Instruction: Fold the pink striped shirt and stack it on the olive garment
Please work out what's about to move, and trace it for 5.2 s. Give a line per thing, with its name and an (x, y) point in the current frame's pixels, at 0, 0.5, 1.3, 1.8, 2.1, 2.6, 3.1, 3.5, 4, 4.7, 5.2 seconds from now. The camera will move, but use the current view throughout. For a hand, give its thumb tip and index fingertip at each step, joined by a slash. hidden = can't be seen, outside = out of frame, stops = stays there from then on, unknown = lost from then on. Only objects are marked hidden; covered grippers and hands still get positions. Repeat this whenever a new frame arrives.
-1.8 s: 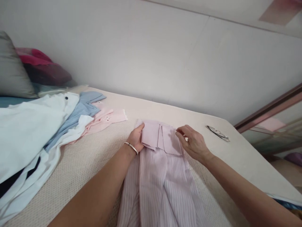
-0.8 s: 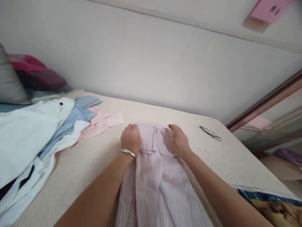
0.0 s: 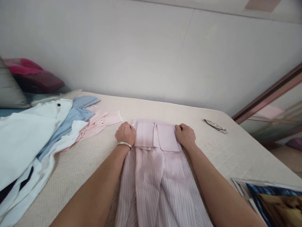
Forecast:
pink striped shirt: (157, 173) (157, 176) (156, 176) (156, 180) (153, 192) (153, 192) (153, 192) (153, 200) (159, 211) (162, 216) hidden
left hand: (130, 128)/(131, 129) (131, 127)/(130, 127) (131, 127)/(128, 126) (137, 128)/(136, 122) (137, 128)/(136, 122) (123, 163)/(120, 149) outside outside outside unknown

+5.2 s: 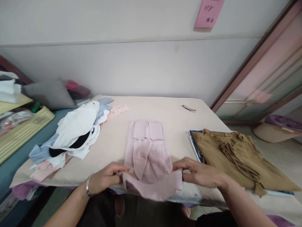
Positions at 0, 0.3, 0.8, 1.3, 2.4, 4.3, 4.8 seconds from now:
pink striped shirt: (149, 159) (147, 143) (148, 139) (148, 140) (145, 136) (157, 142) (276, 145)
left hand: (123, 178)/(132, 176) (131, 127)/(133, 129) (136, 124)/(135, 124) unknown
right hand: (182, 176)/(172, 179) (162, 130)/(164, 133) (159, 125)/(161, 128) (160, 125)/(161, 126) (151, 144)/(153, 136) (171, 135)/(169, 135) (269, 131)/(256, 127)

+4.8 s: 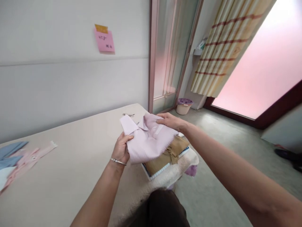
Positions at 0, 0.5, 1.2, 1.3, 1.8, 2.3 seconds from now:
pink striped shirt: (148, 138) (163, 141) (162, 144) stops
left hand: (134, 137)/(133, 130) (151, 146)/(148, 143) (152, 137)/(144, 130) (153, 138)/(146, 131) (155, 138)/(148, 130) (163, 146)/(155, 137)
right hand: (157, 123)/(153, 122) (173, 133)/(170, 133) (156, 127)/(158, 122) (152, 129)/(155, 124) (154, 128)/(157, 122) (157, 133)/(159, 127)

